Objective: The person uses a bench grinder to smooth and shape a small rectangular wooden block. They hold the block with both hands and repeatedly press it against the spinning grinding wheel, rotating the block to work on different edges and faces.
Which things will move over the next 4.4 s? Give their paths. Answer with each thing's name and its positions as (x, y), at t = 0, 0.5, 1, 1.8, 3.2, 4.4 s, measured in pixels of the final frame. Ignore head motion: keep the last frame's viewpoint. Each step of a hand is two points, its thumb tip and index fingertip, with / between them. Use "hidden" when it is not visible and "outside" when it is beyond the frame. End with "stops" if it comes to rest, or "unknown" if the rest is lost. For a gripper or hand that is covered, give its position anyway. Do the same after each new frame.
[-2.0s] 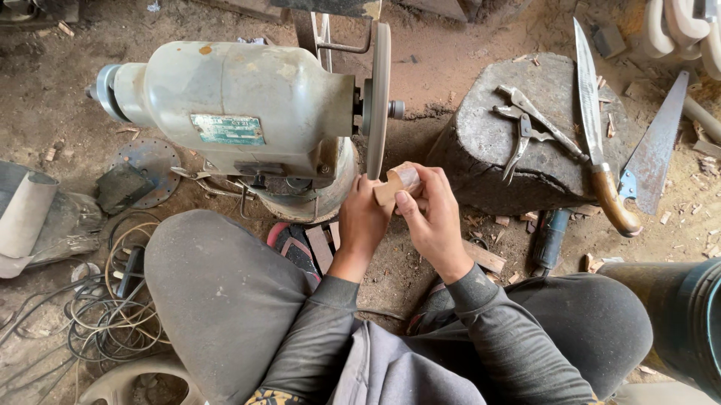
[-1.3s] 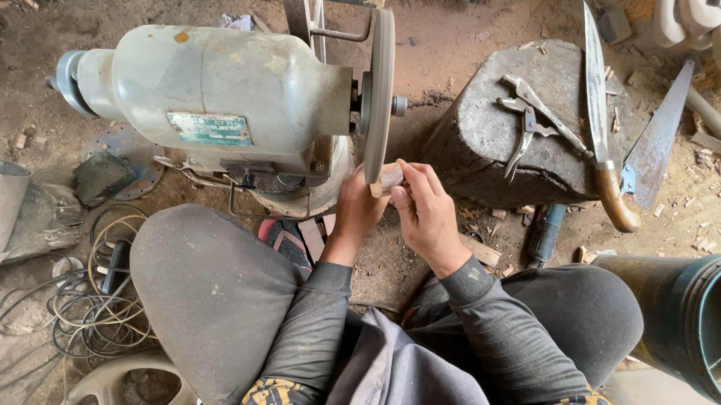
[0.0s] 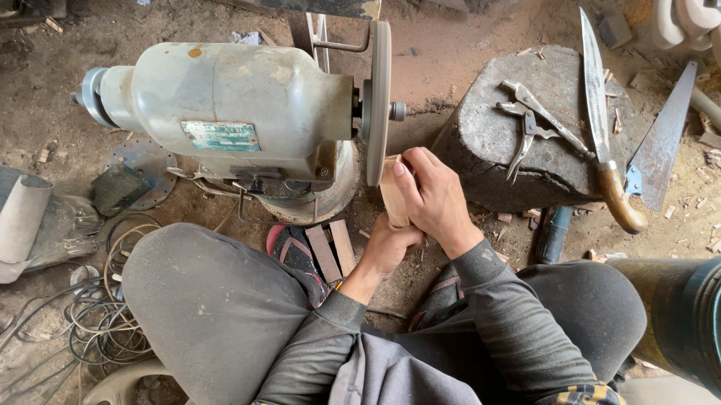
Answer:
curved wooden handle block: (393, 194) (395, 195) (396, 186) (393, 168) (391, 165) (416, 202)
left hand: (419, 234)/(420, 232) (413, 234)/(409, 237) (415, 223)/(416, 224) (398, 205)/(414, 205) (399, 202)/(411, 210) (407, 220)/(397, 208)
right hand: (397, 165)/(404, 163) (399, 149)/(409, 167) (402, 136)/(405, 156) (400, 134)/(403, 136) (398, 126)/(401, 132) (442, 199)/(422, 172)

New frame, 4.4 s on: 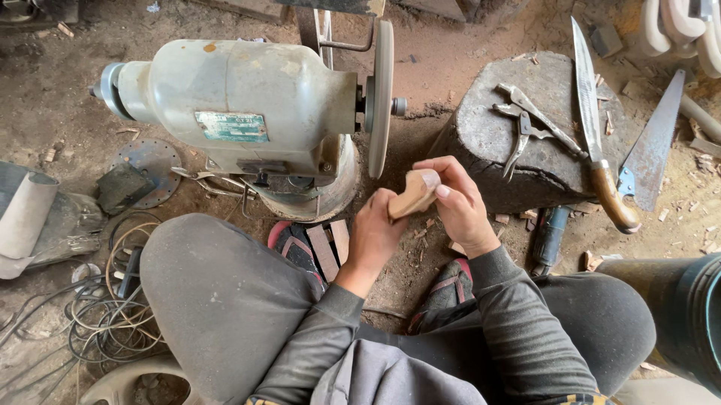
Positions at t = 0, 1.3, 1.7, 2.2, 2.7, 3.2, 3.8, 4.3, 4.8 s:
curved wooden handle block: (413, 194) (394, 184) (396, 182) (396, 180) (396, 172) (394, 161) (394, 152) (408, 143) (484, 190)
left hand: (406, 212)/(396, 201) (420, 206)/(419, 212) (422, 213)/(422, 217) (423, 209)/(419, 221) (419, 202)/(415, 211) (402, 198)/(415, 197) (402, 181)/(411, 186) (414, 178)/(421, 184) (440, 208)/(443, 198)
right hand: (439, 188)/(419, 163) (403, 166)/(398, 142) (399, 154)/(400, 149) (400, 141)/(400, 145) (401, 130)/(401, 144) (402, 122)/(405, 140) (408, 110)/(409, 129) (426, 105)/(416, 117) (491, 152)/(450, 161)

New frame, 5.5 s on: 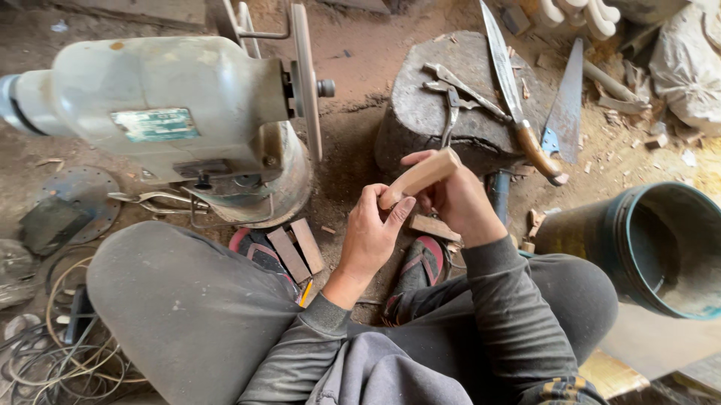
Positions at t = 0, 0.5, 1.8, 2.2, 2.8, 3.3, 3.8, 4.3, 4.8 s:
curved wooden handle block: (420, 177) (395, 157) (347, 138) (346, 138) (338, 146) (332, 165) (343, 205) (352, 168) (349, 144)
left hand: (411, 199)/(390, 190) (398, 192)/(384, 180) (344, 168)/(345, 170) (343, 168)/(342, 171) (337, 173)/(335, 180) (333, 188)/(331, 199) (346, 234)/(330, 231) (350, 194)/(348, 190) (348, 172)/(351, 169)
right hand: (440, 155)/(410, 164) (412, 137)/(406, 113) (350, 128)/(356, 98) (348, 128)/(356, 100) (341, 131)/(348, 106) (337, 147)/(342, 125) (357, 191)/(358, 168) (364, 151)/(366, 126) (358, 123)/(360, 102)

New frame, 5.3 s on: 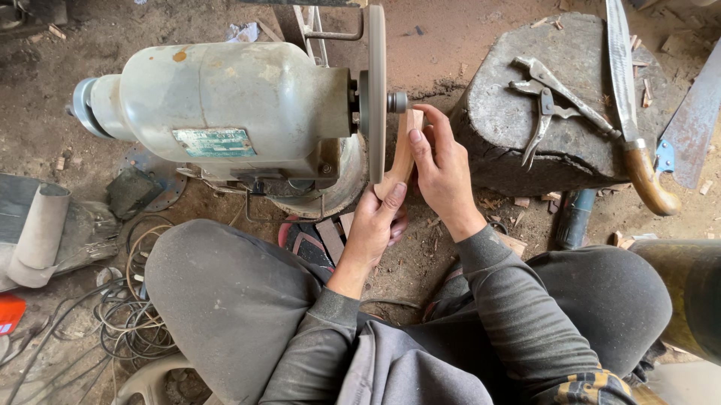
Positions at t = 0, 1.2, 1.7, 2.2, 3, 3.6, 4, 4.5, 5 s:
curved wooden handle block: (402, 154) (392, 157) (386, 185) (410, 243) (422, 222) (416, 204) (398, 180) (398, 157) (407, 204)
left hand: (399, 187)/(405, 183) (386, 188)/(394, 194) (381, 210)/(390, 214) (412, 280)/(404, 266) (405, 247)/(428, 242) (416, 237)/(431, 237) (414, 215)/(423, 219) (409, 188)/(415, 191) (417, 246)/(428, 236)
right hand: (413, 131)/(418, 106) (398, 133)/(408, 110) (395, 158)/(403, 136) (425, 235)/(428, 191) (450, 203)/(437, 174) (425, 180)/(426, 158) (399, 148)/(395, 134) (406, 118)/(402, 112) (420, 171)/(411, 152)

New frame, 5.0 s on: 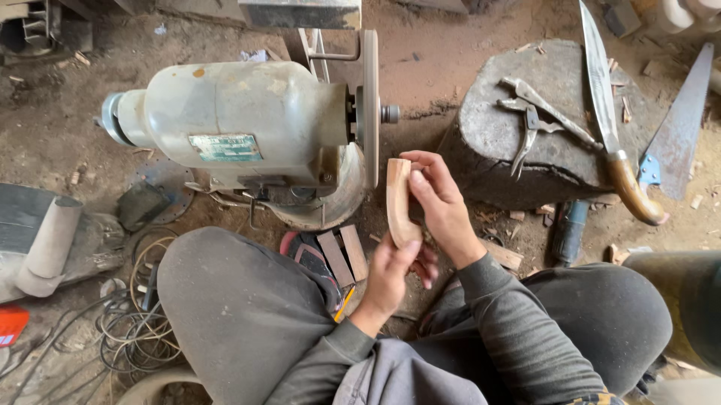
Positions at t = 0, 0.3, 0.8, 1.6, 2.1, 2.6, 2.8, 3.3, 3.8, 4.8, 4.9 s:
curved wooden handle block: (399, 204) (403, 196) (405, 176) (392, 156) (388, 164) (389, 198) (405, 192) (400, 159) (390, 157) (391, 213) (396, 210)
left hand: (409, 243)/(420, 235) (395, 233)/(419, 247) (418, 208)/(419, 210) (411, 185)/(413, 185) (397, 194)/(406, 202) (393, 232)/(405, 242) (407, 222)/(406, 236) (404, 192)/(409, 196) (391, 187)/(396, 205) (385, 236)/(397, 260) (387, 230)/(399, 255)
right hand: (410, 172)/(402, 154) (422, 182)/(420, 149) (417, 162)/(420, 131) (402, 137)/(399, 112) (392, 146)/(397, 121) (396, 185)/(399, 154) (425, 170)/(419, 149) (413, 136)/(414, 113) (399, 134)/(402, 111) (402, 198)/(407, 171) (413, 193)/(413, 168)

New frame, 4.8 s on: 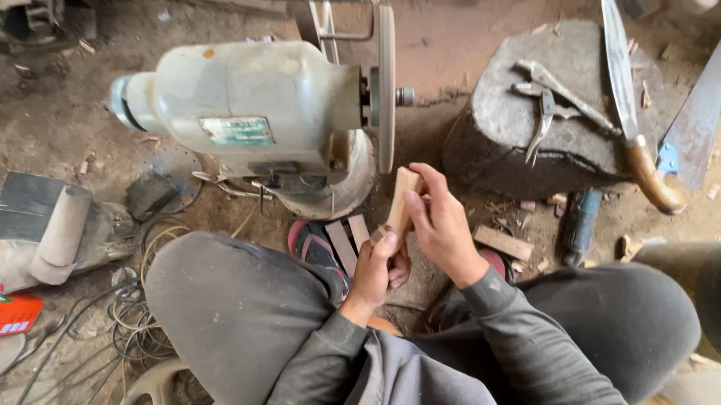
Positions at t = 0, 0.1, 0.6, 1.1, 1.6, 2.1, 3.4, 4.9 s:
curved wooden handle block: (399, 208) (404, 205) (409, 157) (403, 151) (396, 169) (393, 209) (393, 172) (398, 156)
left hand: (393, 231)/(405, 255) (394, 225)/(406, 251) (405, 188)/(403, 187) (398, 182)/(397, 181) (391, 196)/(394, 198) (389, 242)/(390, 235) (396, 196)/(397, 193) (402, 191)/(411, 200)
right hand: (409, 193)/(415, 165) (421, 187)/(421, 162) (424, 144)/(430, 116) (414, 137)/(422, 110) (404, 151)/(412, 126) (404, 202)/(409, 170) (400, 147)/(403, 123) (406, 122)/(401, 113)

